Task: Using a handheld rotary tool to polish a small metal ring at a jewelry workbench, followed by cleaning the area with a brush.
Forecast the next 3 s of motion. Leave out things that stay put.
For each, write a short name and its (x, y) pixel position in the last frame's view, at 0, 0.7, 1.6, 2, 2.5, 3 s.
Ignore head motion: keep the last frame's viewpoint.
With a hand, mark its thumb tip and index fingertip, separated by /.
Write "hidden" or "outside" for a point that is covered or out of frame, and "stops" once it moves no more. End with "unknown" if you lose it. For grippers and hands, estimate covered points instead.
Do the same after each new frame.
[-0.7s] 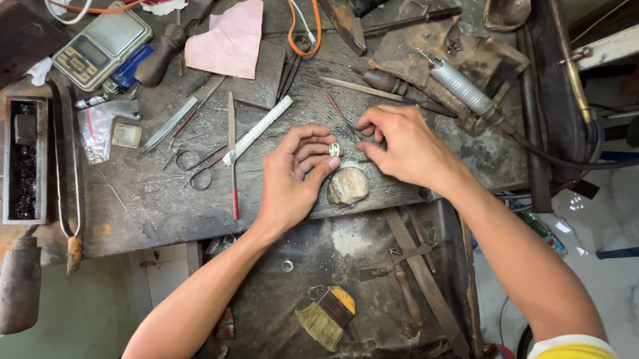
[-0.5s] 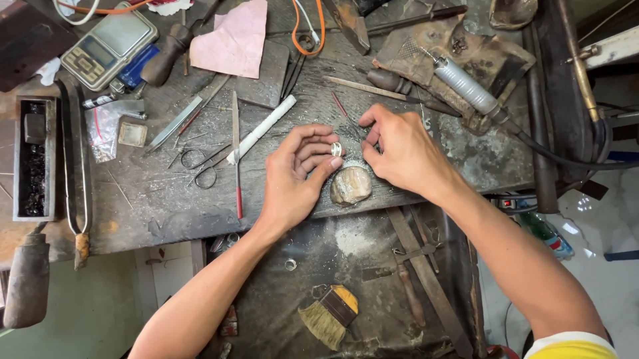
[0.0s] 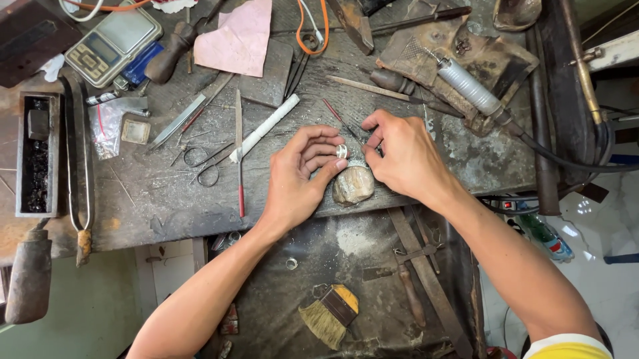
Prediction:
pink sheet of paper: (236, 41) (236, 41) (218, 52) (208, 59) stops
white sanding stick: (265, 129) (265, 129) (245, 141) (250, 142) (236, 127) (236, 127)
dark square plate: (267, 78) (267, 78) (232, 84) (211, 100) stops
left hand: (342, 161)/(335, 132) (345, 163)/(337, 134) (348, 167)/(339, 152) (341, 168)/(333, 174) (340, 167)/(330, 176) (343, 165)/(341, 140)
right hand: (368, 150)/(365, 131) (369, 143)/(361, 130) (256, 100)/(267, 105) (293, 111)/(281, 106) (275, 132)/(265, 116) (342, 338)/(338, 284)

